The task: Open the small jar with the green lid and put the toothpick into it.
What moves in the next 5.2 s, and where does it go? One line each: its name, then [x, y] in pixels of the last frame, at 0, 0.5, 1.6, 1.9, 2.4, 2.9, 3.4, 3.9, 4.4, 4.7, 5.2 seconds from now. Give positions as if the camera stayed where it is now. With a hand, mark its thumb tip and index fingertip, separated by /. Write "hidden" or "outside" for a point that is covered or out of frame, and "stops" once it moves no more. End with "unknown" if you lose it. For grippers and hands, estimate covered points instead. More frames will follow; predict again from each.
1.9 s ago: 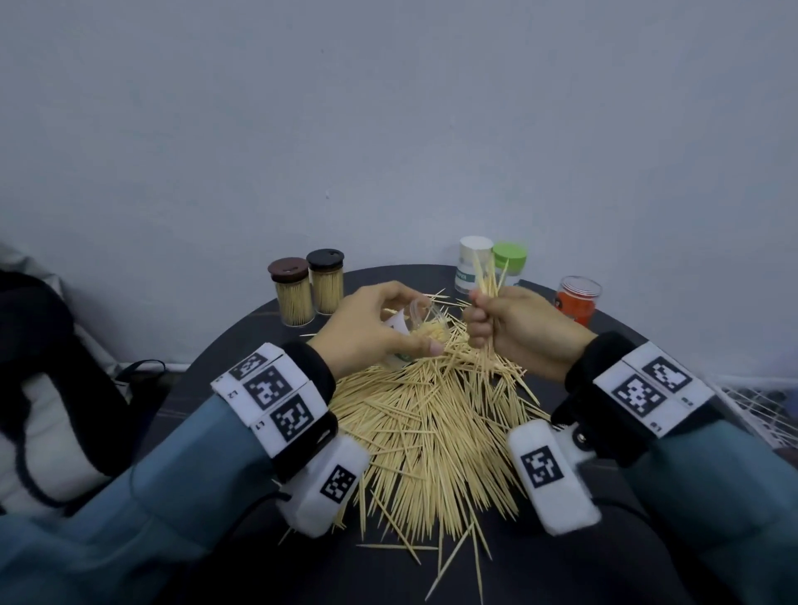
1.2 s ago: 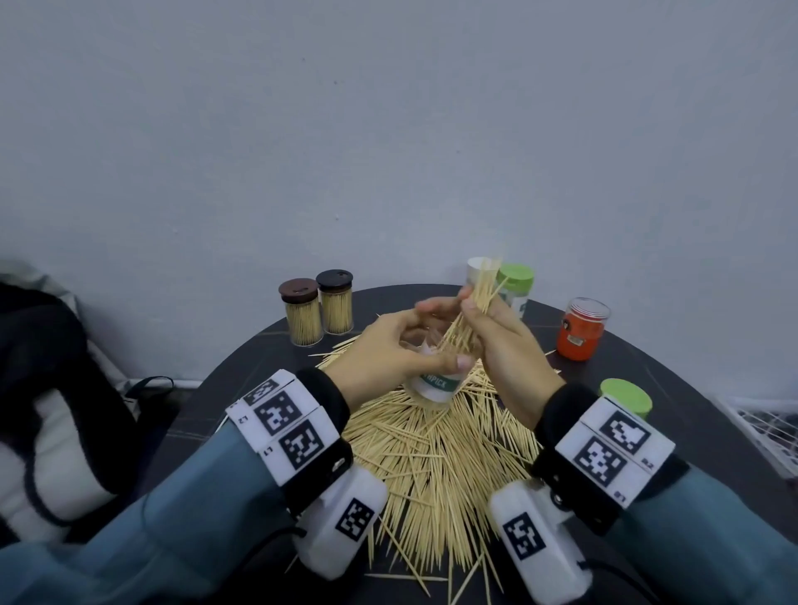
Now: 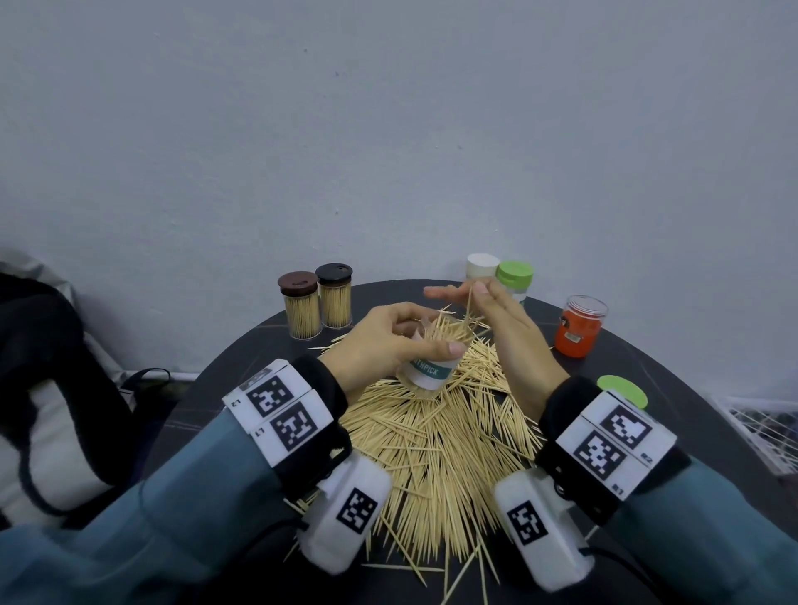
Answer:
small clear open jar with label: [431, 363] [434, 373] [414, 325] [415, 325] [423, 327] [434, 335] [434, 339] [435, 342] [429, 333] stops
single toothpick: hidden hidden hidden hidden hidden [598, 563] [685, 596] [662, 564] [577, 440] hidden hidden
left hand: [462, 345]/[449, 316] [467, 366]/[457, 335] [449, 354]/[438, 296] [450, 355]/[437, 297] [454, 356]/[438, 302] [466, 362]/[449, 310] [467, 366]/[449, 312] [472, 370]/[453, 316] [459, 358]/[441, 308] stops
right hand: [471, 282]/[441, 297] [434, 315]/[416, 309] [439, 330]/[442, 326] [440, 325]/[444, 325] [458, 320]/[450, 318] [587, 546]/[556, 514] [621, 549]/[622, 513] [649, 543]/[656, 554] [569, 423]/[575, 417] [482, 406]/[498, 413] [449, 426]/[463, 403]

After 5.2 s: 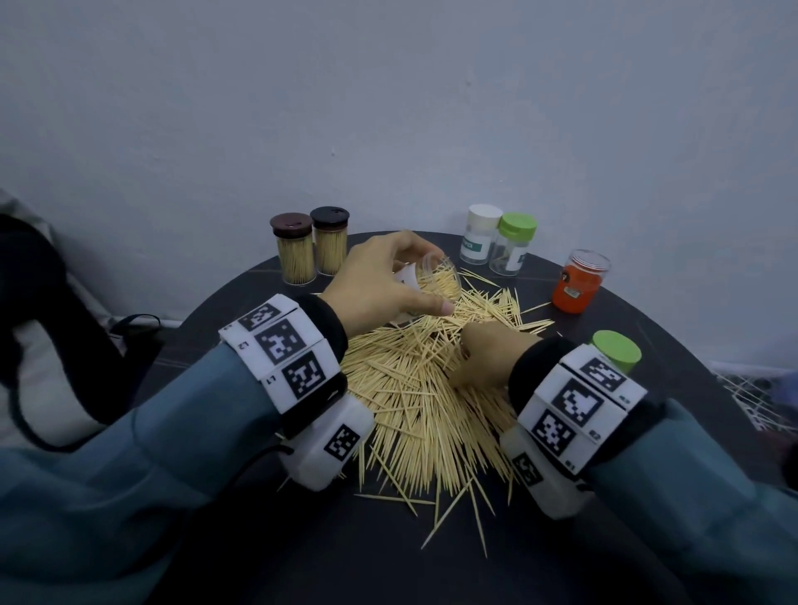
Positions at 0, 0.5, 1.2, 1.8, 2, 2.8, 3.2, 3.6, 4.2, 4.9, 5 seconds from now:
small clear open jar with label: [426, 281] [427, 282] [426, 286] [447, 310] [445, 309] [431, 295] [414, 251] [426, 267] [418, 273] stops
bunch of toothpicks: hidden [499, 359] [529, 237] [483, 247] [472, 266] [439, 264] hidden hidden hidden hidden hidden
left hand: [459, 306]/[443, 255] [457, 304]/[442, 255] [458, 312]/[445, 263] [477, 292]/[470, 262] [480, 290]/[465, 260] [460, 268]/[444, 254] [451, 275]/[425, 224] [453, 301]/[447, 237] [447, 305]/[440, 245] [444, 295]/[427, 239] [442, 297]/[432, 242]
right hand: [444, 373]/[459, 352] [468, 349]/[472, 357] [511, 227]/[509, 223] [473, 231]/[458, 229] [488, 218]/[463, 227] [460, 239]/[431, 222] [446, 254]/[448, 238] [451, 257]/[457, 251] [446, 267]/[437, 254] [449, 260]/[450, 259] [438, 273]/[438, 271]

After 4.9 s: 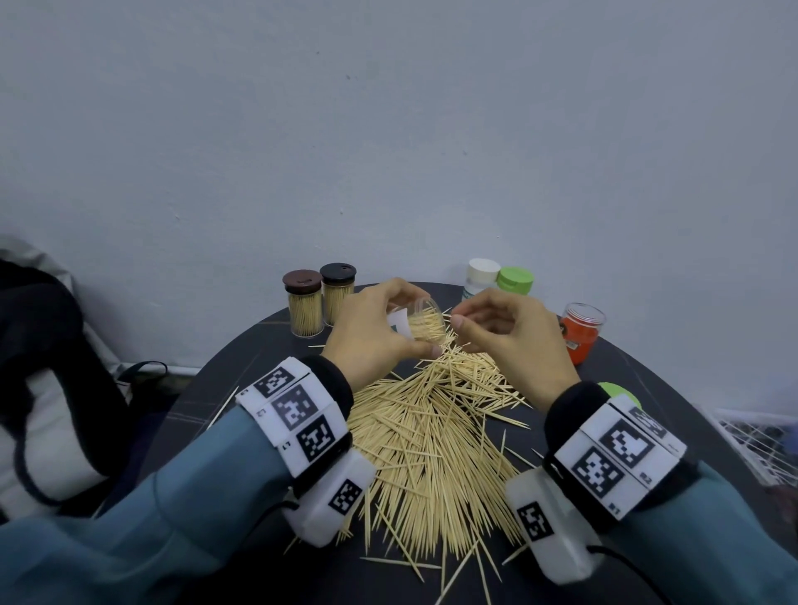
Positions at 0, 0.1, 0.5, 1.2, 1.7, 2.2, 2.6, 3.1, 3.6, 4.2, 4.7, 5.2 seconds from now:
small clear open jar with label: [416, 323] [419, 326] [420, 327] [394, 290] [401, 298] [404, 303] [407, 308] [407, 309] [407, 315] [426, 351] [435, 354] [438, 340]
bunch of toothpicks: hidden hidden hidden hidden hidden hidden [454, 377] [448, 359] [478, 340] [505, 261] [460, 295] [447, 320]
left hand: [446, 351]/[430, 298] [445, 353]/[434, 301] [447, 353]/[434, 299] [426, 307]/[400, 265] [431, 313]/[410, 271] [433, 321]/[413, 279] [435, 322]/[415, 282] [436, 326]/[416, 283] [437, 332]/[418, 288] [461, 383]/[445, 339] [462, 365]/[453, 294] [461, 354]/[448, 310]
right hand: [451, 319]/[451, 318] [440, 330]/[441, 329] [437, 335]/[437, 333] [458, 371]/[488, 362] [447, 383]/[468, 361] [465, 403]/[456, 369] [452, 384]/[452, 375] [444, 367]/[457, 373] [460, 341]/[464, 356] [497, 241]/[486, 245] [457, 277]/[437, 274] [461, 271]/[418, 276]

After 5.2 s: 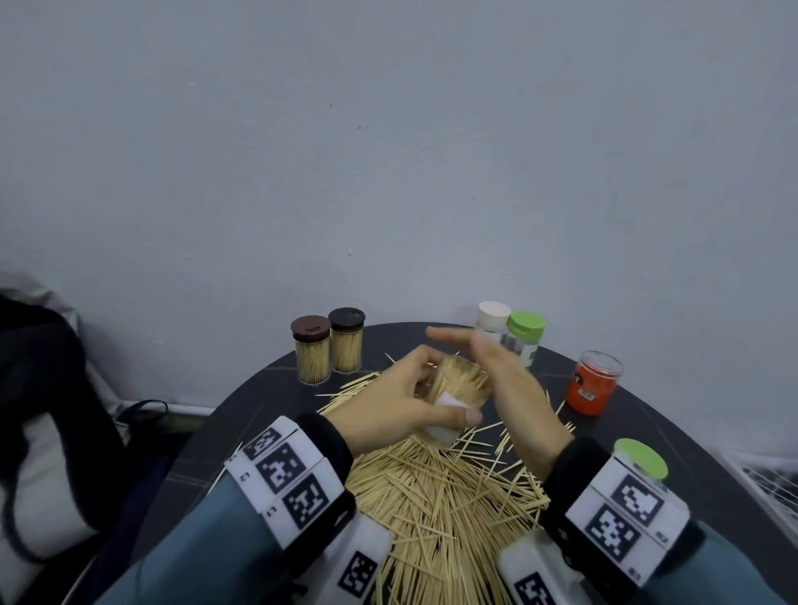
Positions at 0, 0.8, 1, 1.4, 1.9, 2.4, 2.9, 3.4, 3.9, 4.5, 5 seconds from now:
small clear open jar with label: [453, 399] [449, 400] [449, 399] [451, 405] [451, 408] [450, 413] [448, 413] [453, 417] [446, 412] [449, 424] [451, 414]
bunch of toothpicks: hidden hidden hidden hidden [527, 464] [512, 458] [511, 431] [527, 327] [469, 362] [454, 400] hidden
left hand: [477, 416]/[462, 365] [474, 420]/[455, 367] [474, 423]/[456, 368] [477, 430]/[458, 373] [476, 431]/[458, 374] [477, 436]/[459, 377] [472, 441]/[462, 382] [484, 435]/[460, 386] [474, 435]/[458, 349] [464, 449]/[465, 396] [472, 445]/[459, 390]
right hand: [476, 330]/[432, 332] [554, 425]/[528, 391] [556, 428]/[525, 402] [530, 432]/[502, 434] [535, 527]/[498, 432] [507, 466]/[496, 445] [513, 438]/[497, 438] [515, 308]/[515, 305] [453, 357]/[425, 361] [450, 353]/[411, 350] [471, 348]/[443, 325]

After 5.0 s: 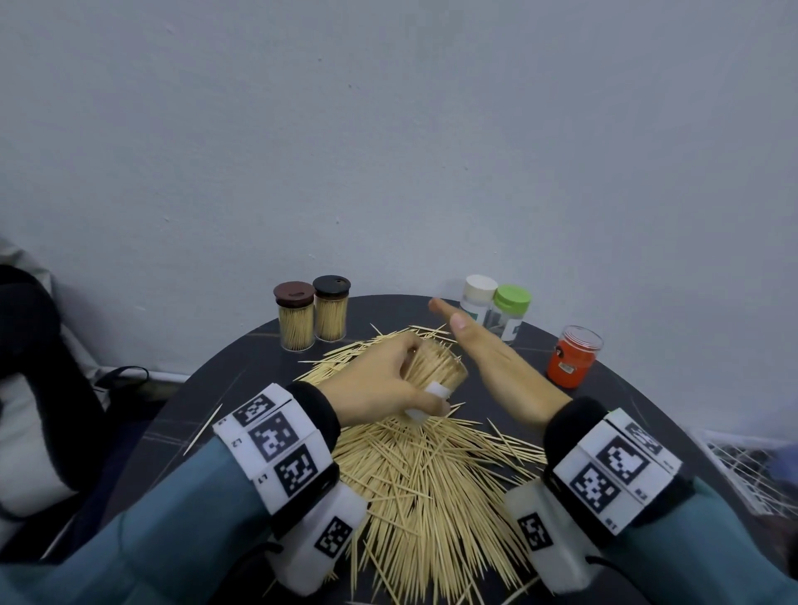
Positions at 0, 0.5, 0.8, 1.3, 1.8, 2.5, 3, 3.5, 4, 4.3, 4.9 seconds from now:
small clear open jar with label: [433, 380] [404, 339] [409, 345] [422, 345] [426, 354] [434, 362] stops
bunch of toothpicks: hidden hidden hidden hidden hidden hidden hidden hidden hidden [473, 470] [467, 454]
left hand: [452, 410]/[442, 358] [426, 378]/[415, 320] [419, 384]/[428, 324] [441, 384]/[433, 322] [442, 393]/[439, 332] [446, 402]/[448, 339] stops
right hand: [454, 313]/[428, 292] [432, 336]/[416, 313] [424, 355]/[425, 351] [548, 388]/[541, 379] [545, 414]/[535, 409] [582, 519]/[536, 442] [560, 477]/[540, 454] [488, 451]/[484, 433] [439, 464]/[464, 423] [441, 450]/[452, 409] [444, 435]/[452, 429]

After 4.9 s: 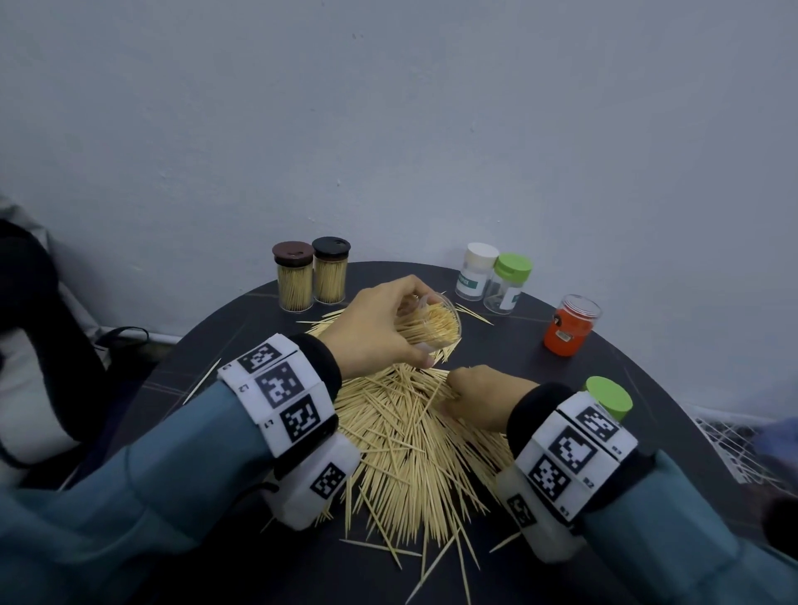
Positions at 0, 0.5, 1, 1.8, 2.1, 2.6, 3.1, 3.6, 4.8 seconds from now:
small clear open jar with label: [429, 323] [423, 320] [420, 323] [426, 344] [421, 338] [432, 345] [426, 337] [433, 355] [422, 324]
bunch of toothpicks: [461, 414] [468, 381] [488, 311] [467, 278] [451, 285] [460, 309] [447, 313] [447, 337] hidden
left hand: [439, 362]/[444, 301] [435, 356]/[440, 299] [454, 351]/[423, 322] [461, 357]/[448, 318] [459, 339]/[439, 301] [464, 358]/[450, 323] [456, 345]/[442, 307] [458, 378]/[450, 338] [446, 350]/[432, 304]
right hand: [440, 395]/[448, 391] [447, 367]/[447, 376] [469, 297]/[471, 297] [456, 262]/[442, 262] [439, 282]/[412, 277] [489, 247]/[448, 251] [467, 267]/[426, 273] [457, 271]/[412, 283] [451, 300]/[450, 293]

